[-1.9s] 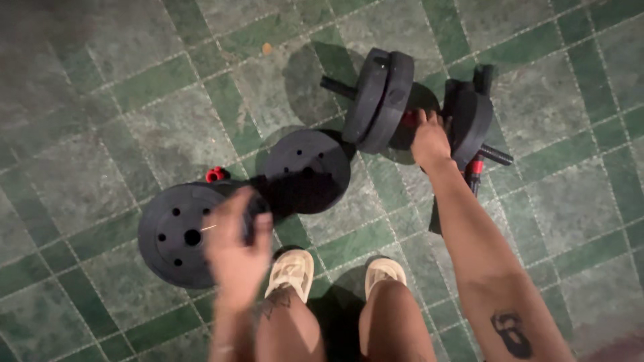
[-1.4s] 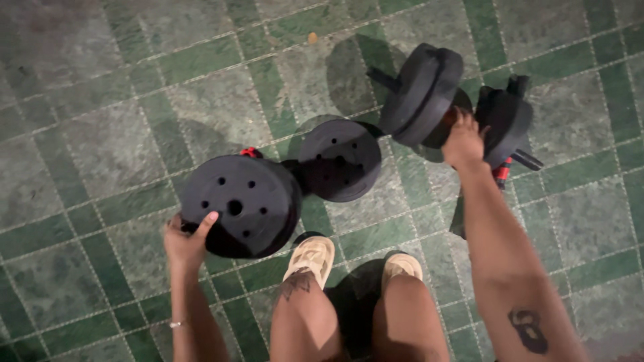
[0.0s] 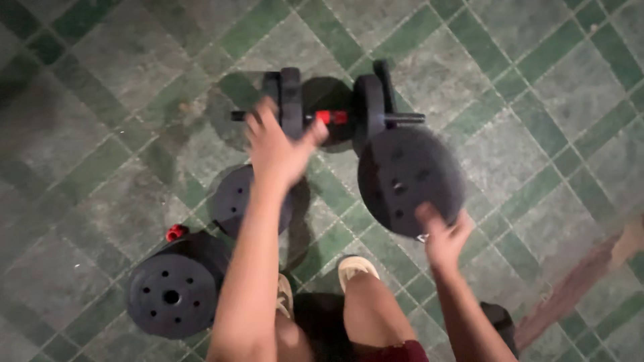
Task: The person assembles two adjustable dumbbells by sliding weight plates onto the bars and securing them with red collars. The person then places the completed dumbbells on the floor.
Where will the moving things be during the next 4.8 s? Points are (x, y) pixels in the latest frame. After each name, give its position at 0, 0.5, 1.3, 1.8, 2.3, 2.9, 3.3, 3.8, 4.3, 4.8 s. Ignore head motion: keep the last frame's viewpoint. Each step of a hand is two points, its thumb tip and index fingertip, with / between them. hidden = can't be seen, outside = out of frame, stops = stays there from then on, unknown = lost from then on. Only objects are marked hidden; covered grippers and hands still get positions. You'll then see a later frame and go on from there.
dumbbell with black plates and red grip: (330, 118) (333, 121) (342, 119) (343, 117) (340, 127) (343, 130) (343, 133) (348, 131) (338, 133) (342, 135)
black weight plate: (410, 183) (468, 139) (453, 120) (458, 112) (449, 116) (442, 136) (412, 127) (410, 122) (392, 130) (395, 146)
left hand: (320, 139)/(266, 112) (308, 137)/(266, 97) (304, 134)/(264, 92) (307, 138)/(269, 95) (303, 144)/(269, 99) (306, 145)/(273, 99) (306, 155)/(267, 113) (308, 159)/(268, 120) (289, 156)/(255, 108) (308, 149)/(281, 97)
right hand: (426, 212)/(432, 200) (473, 148)/(483, 148) (460, 125)/(465, 126) (465, 117)/(472, 123) (452, 123)/(466, 121) (442, 140)/(453, 140) (405, 135)/(423, 132) (395, 137)/(415, 125) (368, 158)/(401, 129) (375, 157)/(412, 137)

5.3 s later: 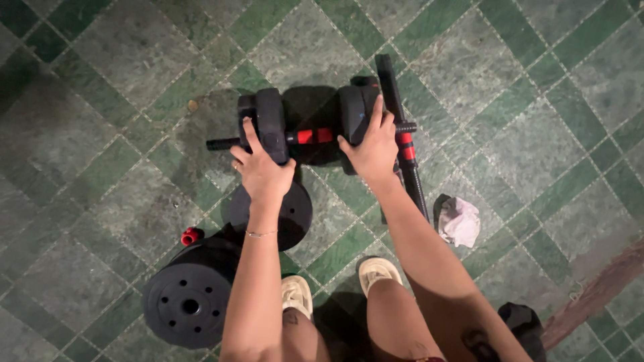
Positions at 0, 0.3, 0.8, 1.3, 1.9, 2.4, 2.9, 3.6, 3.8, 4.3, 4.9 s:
dumbbell with black plates and red grip: (314, 136) (311, 132) (318, 126) (340, 134) (330, 134) (323, 136) (315, 140) (313, 144) (314, 146) (312, 143) (309, 142)
black weight plate: (372, 127) (372, 128) (370, 121) (386, 129) (380, 131) (377, 134) (372, 137) (370, 142) stops
red screw collar: (190, 236) (190, 236) (190, 236) (197, 224) (204, 211) (206, 135) (204, 132) (207, 138) (213, 142) (223, 144) (232, 140)
left hand: (293, 160)/(242, 117) (290, 157)/(241, 112) (236, 169)/(188, 144) (206, 225)/(200, 221) (212, 212)/(203, 206) (204, 135)/(208, 130) (204, 124)/(212, 131) (186, 130)/(189, 126) (189, 140)/(190, 137) (199, 138)/(201, 136) (215, 129)/(217, 116)
right hand: (340, 139)/(384, 94) (342, 142)/(383, 97) (354, 141)/(391, 98) (374, 154)/(410, 108) (366, 155)/(404, 110) (360, 160)/(397, 115) (352, 163)/(390, 119) (349, 167)/(387, 122) (350, 165)/(388, 122) (349, 165)/(387, 122) (346, 168)/(384, 125)

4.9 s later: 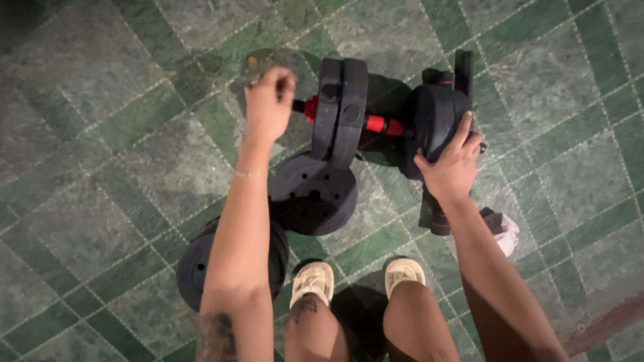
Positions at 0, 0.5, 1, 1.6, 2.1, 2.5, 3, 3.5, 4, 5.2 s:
dumbbell with black plates and red grip: (382, 125) (381, 123) (384, 120) (383, 117) (382, 128) (380, 119) (382, 122) (384, 123) (382, 120) (387, 109)
black weight plate: (448, 131) (447, 129) (448, 126) (447, 122) (445, 132) (446, 121) (447, 125) (448, 126) (446, 122) (462, 105)
red screw collar: (311, 109) (305, 110) (307, 110) (306, 108) (304, 119) (302, 114) (301, 117) (303, 121) (302, 121) (308, 114)
left hand: (290, 97)/(293, 85) (292, 113)/(299, 104) (299, 106)/(302, 99) (298, 114)/(302, 93) (301, 123)/(296, 119) (293, 122)/(298, 102) (294, 118)/(302, 103) (295, 121)/(293, 117) (294, 135)/(297, 116) (304, 119)/(300, 119)
right hand: (417, 157)/(473, 115) (414, 151)/(469, 109) (416, 150)/(473, 106) (413, 144)/(471, 102) (410, 156)/(467, 109) (411, 143)/(470, 93) (411, 142)/(469, 94) (412, 149)/(471, 103) (410, 145)/(467, 94) (455, 130)/(466, 103)

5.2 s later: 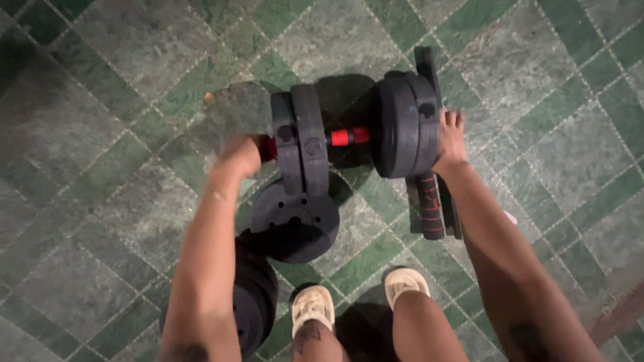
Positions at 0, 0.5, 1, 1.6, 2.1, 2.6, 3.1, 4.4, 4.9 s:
dumbbell with black plates and red grip: (348, 137) (345, 131) (346, 108) (361, 106) (368, 102) (363, 97) stops
black weight plate: (424, 125) (419, 127) (414, 107) (427, 106) (433, 101) (434, 96) stops
red screw collar: (271, 148) (267, 135) (274, 107) (296, 94) stops
black dumbbell bar with red grip: (443, 151) (443, 151) (443, 151) (443, 151) (443, 151) (443, 151) (443, 151) (443, 151) (460, 136)
black weight plate: (213, 314) (213, 314) (213, 314) (213, 314) (216, 259) (218, 260) (217, 253) stops
left hand: (270, 151)/(267, 150) (267, 139)/(261, 127) (263, 124)/(270, 101) (211, 204)/(182, 182) (213, 265)/(174, 261) (222, 256)/(167, 259) (219, 254)/(163, 263) (277, 273)/(224, 258) (272, 272)/(216, 260)
right hand: (420, 148)/(427, 122) (418, 153)/(427, 122) (421, 148)/(423, 112) (409, 116)/(447, 75) (409, 120)/(452, 80) (385, 140)/(396, 121) (315, 219)/(300, 186) (350, 204)/(353, 179) (453, 184)/(467, 176)

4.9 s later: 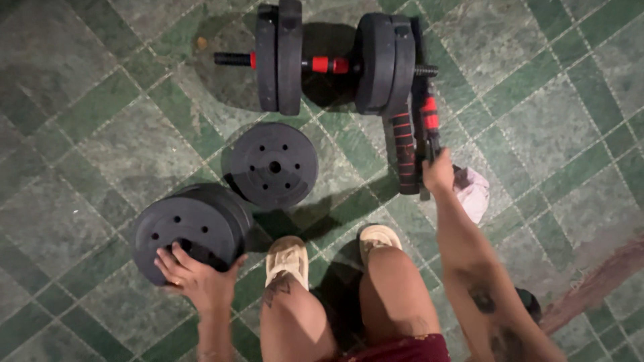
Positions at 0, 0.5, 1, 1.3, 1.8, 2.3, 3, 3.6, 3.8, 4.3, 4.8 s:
black dumbbell bar with red grip: (430, 114) (445, 225) (366, 203) (348, 184) (332, 167) (292, 150) (352, 182) (281, 282) (208, 317) (132, 344) (159, 295)
black weight plate: (275, 166) (272, 167) (277, 156) (276, 141) (286, 146) (285, 148) (305, 174) (190, 308) outside outside outside
left hand: (241, 258)/(179, 248) (285, 179)/(289, 198) (278, 168)/(274, 205) (275, 156)/(266, 181) (271, 132)/(238, 129) (269, 131)/(241, 140) (299, 178)/(272, 171) outside outside outside outside
right hand: (425, 163)/(439, 154) (445, 248)/(454, 252) (399, 229)/(406, 214) (388, 206)/(395, 190) (372, 183)/(369, 151) (306, 170)/(304, 161) (375, 186)/(380, 174) (304, 285)/(306, 269) (232, 316)/(223, 303) (130, 335)/(122, 335) (151, 297)/(148, 292)

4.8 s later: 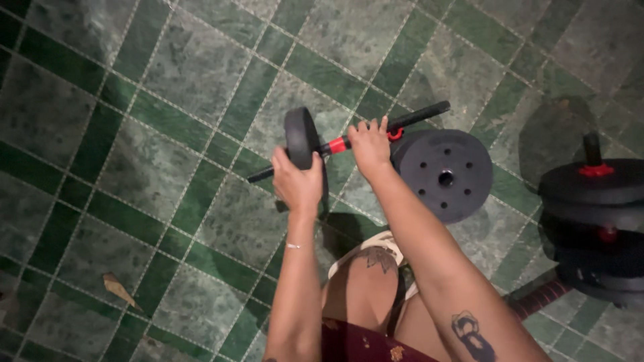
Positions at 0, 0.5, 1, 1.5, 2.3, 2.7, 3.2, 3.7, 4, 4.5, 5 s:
black dumbbell bar with red grip: (347, 143) (346, 143) (347, 139) (344, 141) (361, 136) (378, 128) (378, 128) (378, 128) (378, 128) (378, 128) (359, 123)
black weight plate: (305, 153) (308, 157) (313, 158) (311, 159) (330, 155) (350, 148) (350, 148) (350, 148) (350, 148) (350, 148) (333, 141)
black weight plate: (446, 178) (446, 178) (446, 178) (447, 169) (375, 268) (328, 238) (296, 221) (296, 198) (302, 191) (313, 184) (312, 155)
left hand: (316, 154)/(288, 152) (329, 154)/(289, 146) (310, 176)/(301, 163) (309, 178)/(305, 166) (317, 181)/(302, 152) (314, 242)/(296, 218) (261, 216)/(279, 206) (258, 189)/(267, 182) (261, 176)/(270, 171) (271, 157)/(272, 153) (304, 172)/(293, 166)
right hand: (357, 140)/(356, 135) (364, 169)/(363, 150) (415, 215)/(462, 182) (414, 209)/(457, 165) (400, 297)/(391, 262) (355, 241)/(338, 236) (310, 237)/(323, 207) (314, 215)/(321, 188) (312, 210)/(321, 184) (305, 194)/(316, 170) (314, 177)/(333, 157)

